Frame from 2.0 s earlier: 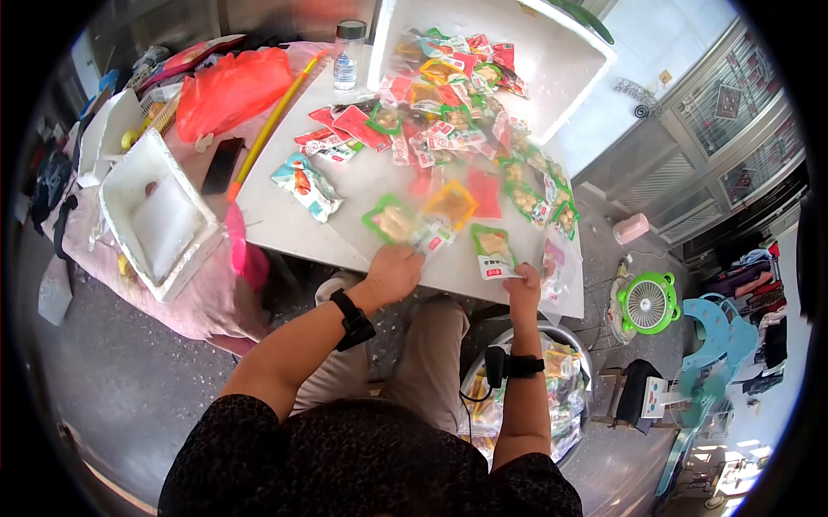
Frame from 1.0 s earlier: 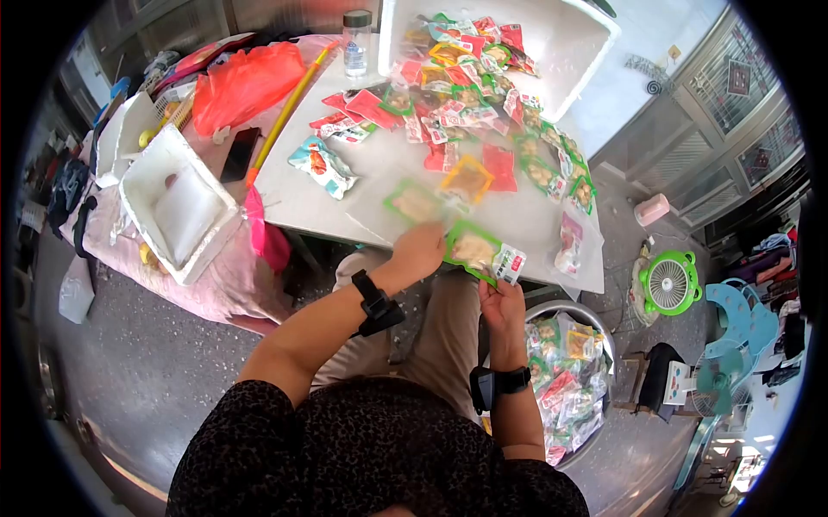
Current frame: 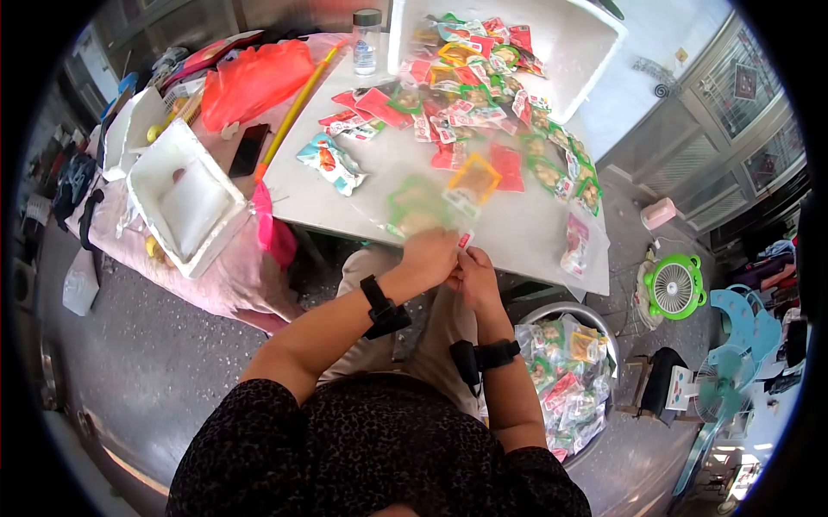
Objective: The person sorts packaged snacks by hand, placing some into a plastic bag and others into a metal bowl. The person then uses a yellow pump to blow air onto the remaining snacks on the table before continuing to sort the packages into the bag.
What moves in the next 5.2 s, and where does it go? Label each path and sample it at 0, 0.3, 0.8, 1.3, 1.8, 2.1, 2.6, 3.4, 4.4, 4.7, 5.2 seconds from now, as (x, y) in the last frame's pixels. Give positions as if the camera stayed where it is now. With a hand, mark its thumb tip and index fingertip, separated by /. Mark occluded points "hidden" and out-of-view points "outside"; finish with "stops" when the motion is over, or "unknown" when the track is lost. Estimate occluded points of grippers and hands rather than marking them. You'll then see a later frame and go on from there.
clear plastic bag: (422, 212) (417, 210) (410, 209) (406, 197) stops
green snack packet with white label: (424, 221) (406, 219) (399, 214) (390, 203) stops
green packet of round snacks: hidden hidden hidden hidden hidden hidden (564, 139) (535, 192) (499, 212) stops
green snack packet with red logo: hidden hidden hidden hidden hidden hidden hidden hidden (584, 173) (583, 170) (568, 162)
left hand: (451, 248)/(447, 246) (445, 256)/(447, 245) (435, 254)/(439, 242) (428, 240)/(434, 228) stops
right hand: (455, 257)/(453, 247) (444, 253)/(439, 254) (474, 222)/(474, 220) (500, 159)/(500, 160) (563, 156)/(563, 157) (566, 153)/(569, 149) (566, 136)/(566, 138) (552, 211)/(551, 200) (571, 179)/(574, 180) (574, 173)/(579, 172) (565, 170)/(567, 173)

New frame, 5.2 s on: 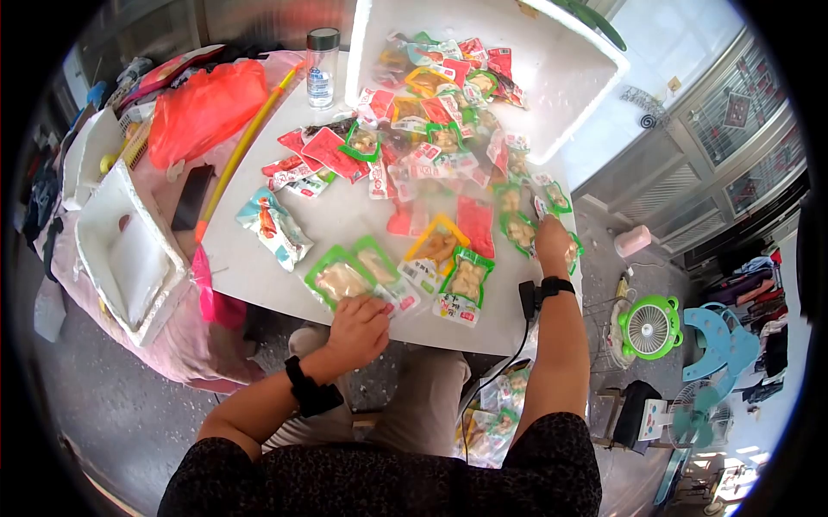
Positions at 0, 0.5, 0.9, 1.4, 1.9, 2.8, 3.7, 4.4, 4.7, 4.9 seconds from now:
clear plastic bag: (362, 278) (355, 281) (352, 305) (353, 309) (359, 297) (370, 295) (364, 287) (371, 380) (402, 409) (479, 418)
green snack packet with white label: (342, 280) (338, 282) (333, 304) (334, 307) (336, 306) hidden hidden hidden hidden hidden
green snack packet with red logo: (546, 216) (525, 250) (454, 331) (417, 388) (454, 365) (391, 321) (379, 315) hidden hidden hidden
left hand: (383, 333)/(386, 323) (382, 332)/(387, 319) (411, 376)/(408, 340) (395, 384)/(408, 365) (392, 350)/(394, 329) (395, 360)/(394, 353) (369, 361)/(382, 352) (383, 432)/(388, 425) (374, 425)/(381, 416) (331, 379)/(334, 365)
right hand: (543, 226)/(544, 229) (565, 258)/(563, 250) (492, 335)/(489, 333) (470, 389)/(474, 372) (476, 386)/(473, 373) (415, 342)/(410, 334) (431, 350)/(438, 334) (439, 447)/(439, 433) (465, 471)/(465, 461) (528, 461)/(528, 456)

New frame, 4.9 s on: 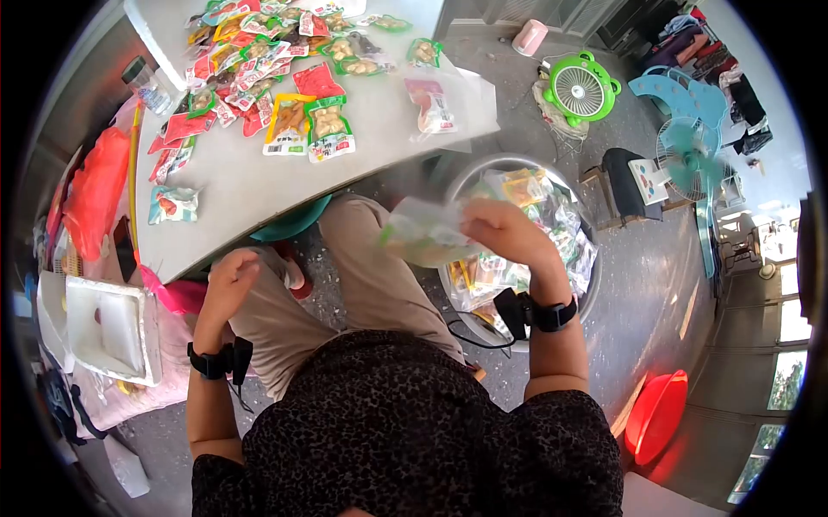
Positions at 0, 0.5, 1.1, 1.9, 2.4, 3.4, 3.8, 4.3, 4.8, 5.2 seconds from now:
yellow pump with orange ends: (133, 178) (133, 178) (133, 178) (133, 178) (121, 186) (195, 166) (297, 51) (314, 89) (348, 81) (337, 83)
clear plastic bag: (428, 233) (477, 217) hidden hidden hidden hidden hidden hidden hidden hidden
pile of colorful snack packets: (254, 57) (254, 57) (254, 57) (254, 57) (254, 57) (254, 57) (256, 36) (257, 46) stops
left hand: (253, 269)/(251, 257) (251, 286)/(250, 276) (241, 289)/(237, 280) (137, 258)/(135, 256) (132, 246)/(129, 250) (294, 311)/(300, 285) (237, 273)/(230, 258) (235, 277)/(231, 263) (219, 221)/(209, 205) (230, 206)/(220, 198)
right hand: (468, 228)/(466, 224) (590, 247)/(590, 249) (440, 213)/(440, 208) (343, 226)/(339, 221) (337, 223)/(334, 218) (269, 287)/(259, 270) (329, 125)/(335, 95) (357, 172)/(360, 139) (392, 181)/(400, 147) (384, 174)/(389, 139)

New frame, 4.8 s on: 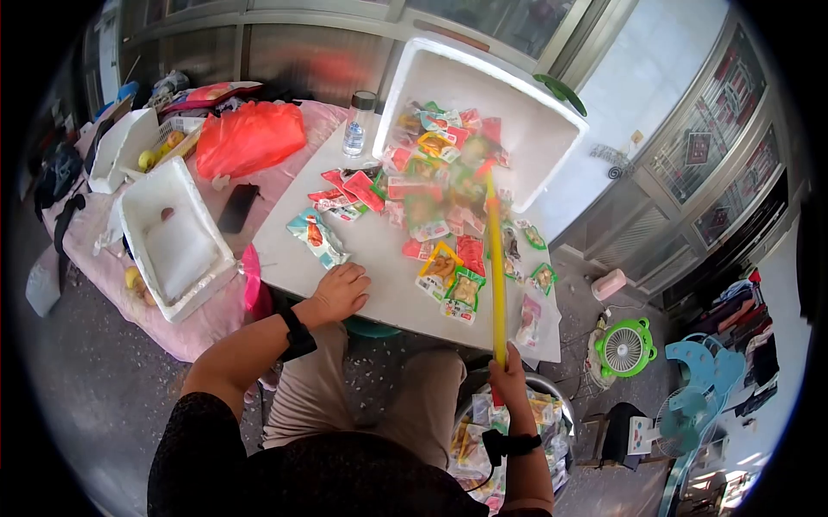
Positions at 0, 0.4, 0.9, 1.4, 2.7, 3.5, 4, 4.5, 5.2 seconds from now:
yellow pump with orange ends: (498, 274) (488, 267) (513, 307) (524, 332) (499, 222) (457, 190) (480, 210) (444, 176) (506, 198)
pile of colorful snack packets: (444, 181) (440, 183) (443, 195) (444, 200) (434, 192) (429, 195) (431, 199) (432, 195) (439, 200)
right hand: (492, 363)/(506, 344) (487, 355)/(501, 333) (489, 408)/(509, 388) (507, 424)/(526, 407) (499, 288)/(511, 270) (463, 234)/(468, 225) (493, 285)/(501, 266) (449, 219)/(452, 206) (508, 251)/(515, 236)

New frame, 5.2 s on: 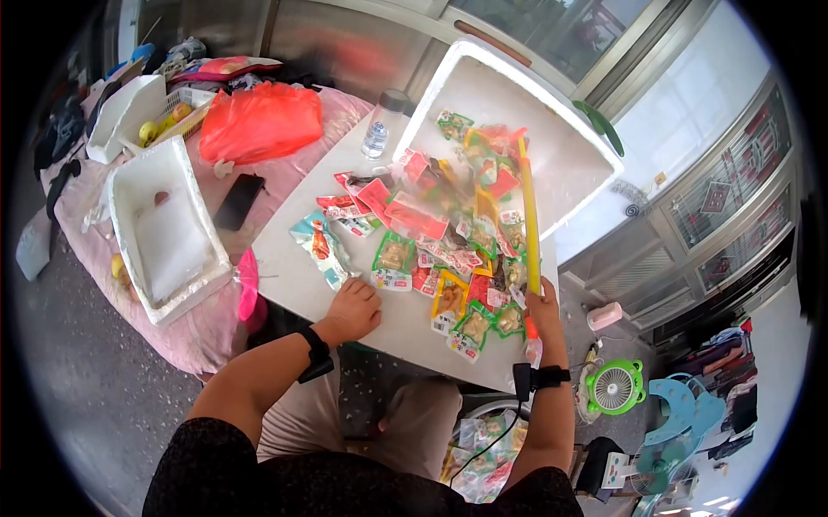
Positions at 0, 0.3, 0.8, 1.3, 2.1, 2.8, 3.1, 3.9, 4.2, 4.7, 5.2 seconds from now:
yellow pump with orange ends: (532, 233) (512, 213) (505, 289) (531, 226) (519, 326) (514, 280) (507, 327) (502, 225) (500, 274) (530, 329) (476, 235)
pile of colorful snack packets: (455, 217) (454, 215) (458, 220) (456, 217) (466, 224) (456, 224) (459, 229) (447, 230) (444, 236) stops
right hand: (528, 294)/(537, 277) (503, 259)/(510, 248) (503, 374)/(516, 352) (523, 263)/(528, 255) (508, 427)/(521, 405) (512, 340)/(517, 323) (511, 423)/(517, 398) (497, 273)/(502, 262) (501, 350)/(509, 327) (530, 430)/(542, 404) (485, 300)/(488, 282)

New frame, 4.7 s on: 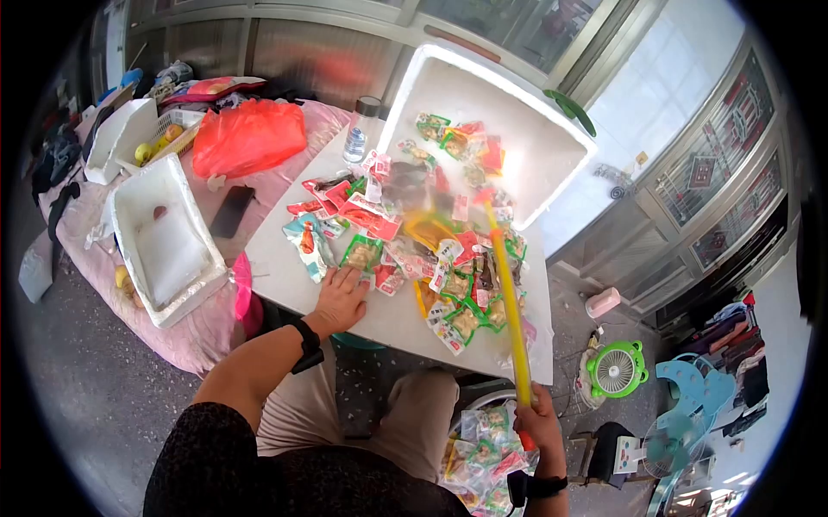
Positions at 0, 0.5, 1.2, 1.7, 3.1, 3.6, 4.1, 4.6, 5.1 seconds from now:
yellow pump with orange ends: (511, 308) (450, 222) (486, 272) (473, 183) (467, 208) (497, 201) (495, 237) (520, 286) (497, 278)
right hand: (520, 408)/(531, 382) (463, 283)/(466, 266) (503, 374)/(513, 346) (486, 227)/(489, 215) (478, 258)/(480, 248) (501, 238)/(508, 224) (499, 298)/(505, 284) (516, 378)/(531, 355) (497, 353)/(509, 331)

